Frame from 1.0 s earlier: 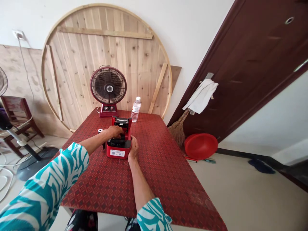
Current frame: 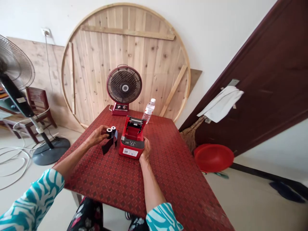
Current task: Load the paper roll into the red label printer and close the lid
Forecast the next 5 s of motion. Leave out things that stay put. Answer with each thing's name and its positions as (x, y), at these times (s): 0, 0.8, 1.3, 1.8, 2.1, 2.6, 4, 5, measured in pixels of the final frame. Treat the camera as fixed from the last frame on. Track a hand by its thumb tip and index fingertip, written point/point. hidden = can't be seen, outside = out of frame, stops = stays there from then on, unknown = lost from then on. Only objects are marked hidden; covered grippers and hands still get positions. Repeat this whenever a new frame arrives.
black paper roll with white core: (114, 131) (114, 130) (119, 126) (125, 130) (128, 132) (133, 136) hidden hidden
left hand: (110, 135)/(109, 131) (114, 134)/(115, 131) (118, 128)/(120, 124) (130, 134)/(134, 134) (129, 134)/(134, 133) (130, 132)/(133, 131) (132, 134)/(134, 137) (129, 142)/(135, 142)

